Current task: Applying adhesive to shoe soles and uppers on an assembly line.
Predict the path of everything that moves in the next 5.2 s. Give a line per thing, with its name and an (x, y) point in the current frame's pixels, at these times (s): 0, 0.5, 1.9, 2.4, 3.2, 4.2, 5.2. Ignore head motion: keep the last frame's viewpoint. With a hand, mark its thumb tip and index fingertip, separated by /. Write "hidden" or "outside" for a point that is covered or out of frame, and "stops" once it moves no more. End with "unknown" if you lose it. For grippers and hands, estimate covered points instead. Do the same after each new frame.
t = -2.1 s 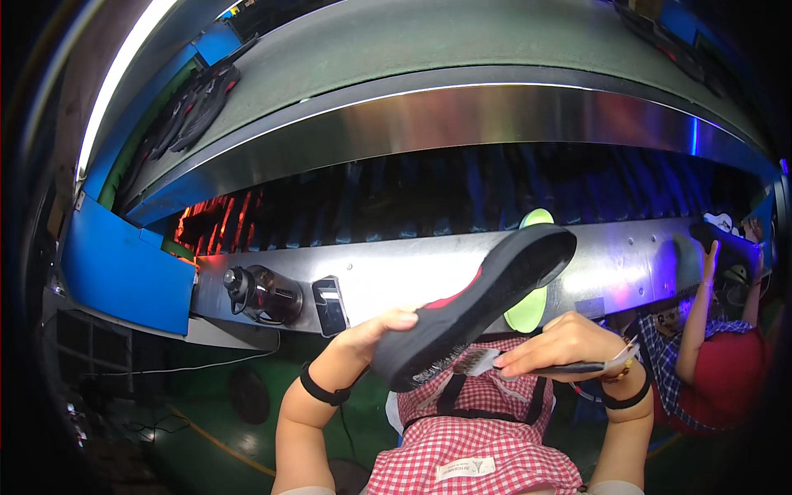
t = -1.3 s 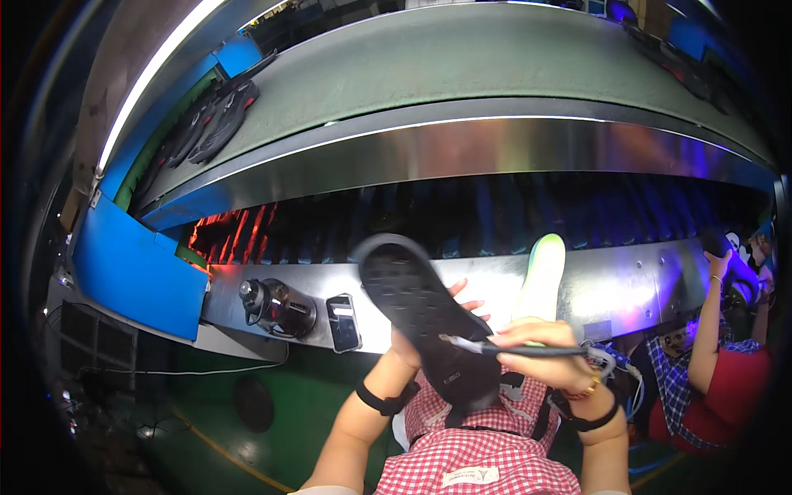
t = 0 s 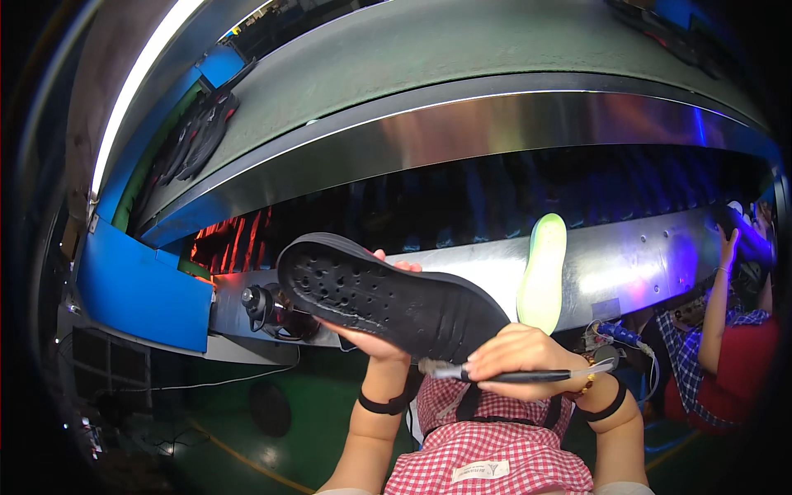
black shoe sole with red accent: (394, 301) (379, 305) (425, 225) (521, 271) (508, 333) (491, 324) (471, 288)
glue brush with feed tube: (497, 374) (521, 353) (509, 361) (531, 371) (557, 381) (589, 325) (582, 289)
left hand: (311, 314)/(368, 252) (287, 326)/(343, 245) (376, 313)/(454, 268) (443, 310)/(487, 295) (479, 332)/(502, 340) (442, 341)/(467, 342) (415, 307)/(470, 296)
right hand: (491, 382)/(481, 374) (516, 374)/(506, 359) (506, 382)/(492, 364) (528, 394)/(511, 387) (550, 385)/(529, 382) (583, 333)/(569, 329) (589, 301)/(581, 277)

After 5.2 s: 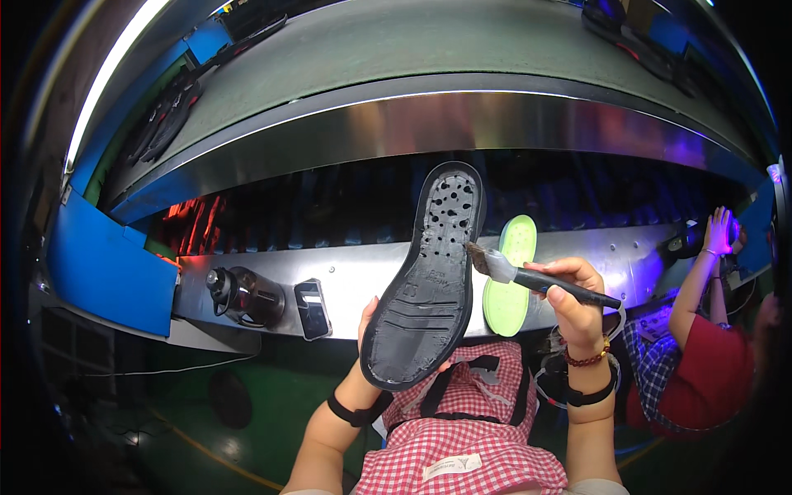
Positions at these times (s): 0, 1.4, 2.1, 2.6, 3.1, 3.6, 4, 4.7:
black shoe sole with red accent: (429, 278) (449, 299) (430, 287) (428, 283) (423, 280) (421, 281) (426, 282) (429, 294)
glue brush with feed tube: (542, 281) (483, 255) (444, 343) (437, 337) (432, 347) (468, 336) (460, 356) (484, 322)
left hand: (372, 295)/(428, 286) (414, 316)/(455, 315) (400, 311)/(430, 311) (399, 303)/(427, 299) (397, 292)/(425, 290) (386, 296)/(421, 289) (389, 296)/(423, 288) (392, 304)/(428, 301)
right hand: (549, 293)/(541, 270) (478, 268)/(482, 250) (443, 354)/(444, 332) (446, 377)/(441, 358) (450, 387)/(446, 372) (474, 344)/(461, 335) (458, 363)/(453, 354) (488, 334)/(484, 321)

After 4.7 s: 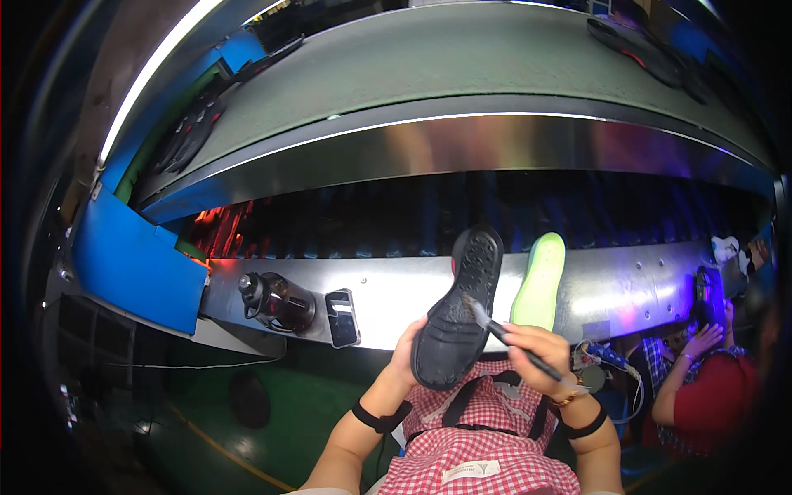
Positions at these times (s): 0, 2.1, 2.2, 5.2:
black shoe sole with red accent: (459, 309) (267, 84) stops
glue brush with feed tube: (511, 339) (571, 297) (569, 297) hidden
left hand: (423, 318)/(458, 316) (568, 416)/(552, 420) (567, 417)/(552, 420) (567, 433)/(556, 434)
right hand: (514, 350)/(511, 338) (588, 299)/(578, 287) (587, 300)/(577, 287) unknown

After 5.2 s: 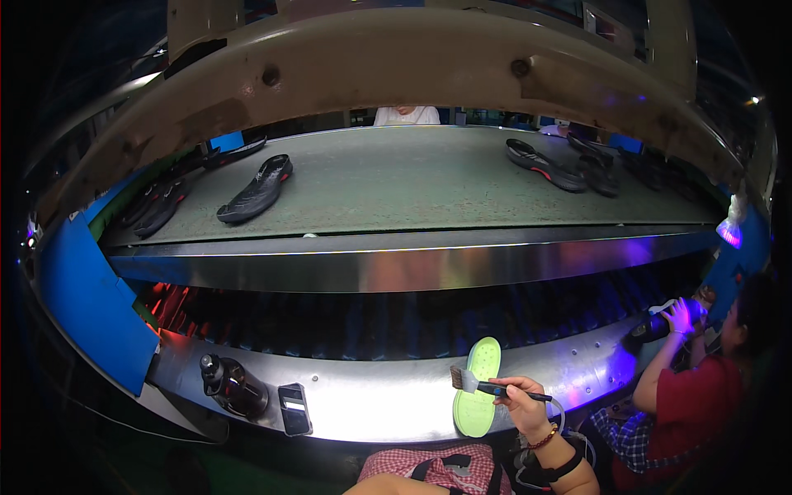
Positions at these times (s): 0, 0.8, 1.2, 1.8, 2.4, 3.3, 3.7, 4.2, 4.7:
glue brush with feed tube: hidden hidden (500, 391) (504, 398) (484, 381) (540, 399) (512, 395) (461, 382) (455, 368)
black shoe sole with red accent: (544, 166) (544, 166) (544, 166) (544, 166) (562, 183) (441, 288) (432, 403) stops
left hand: outside outside outside (498, 307)/(485, 327) (559, 200)/(551, 176) (404, 371)/(431, 339) (395, 406)/(445, 398) (382, 394)/(439, 385) (380, 396)/(435, 382)

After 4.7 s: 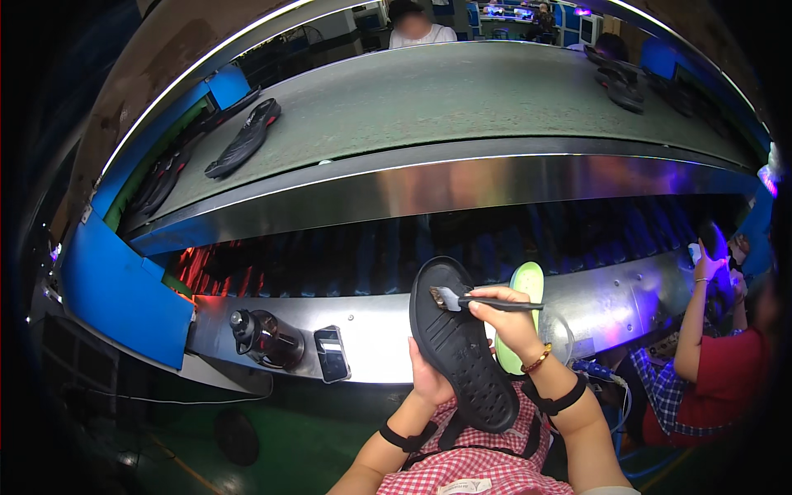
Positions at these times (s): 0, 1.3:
glue brush with feed tube: (485, 302) (487, 382)
black shoe sole with red accent: (463, 344) (443, 332)
left hand: (406, 335)/(465, 318) (387, 331)/(443, 309)
right hand: (473, 308)/(471, 295) (473, 386)/(464, 372)

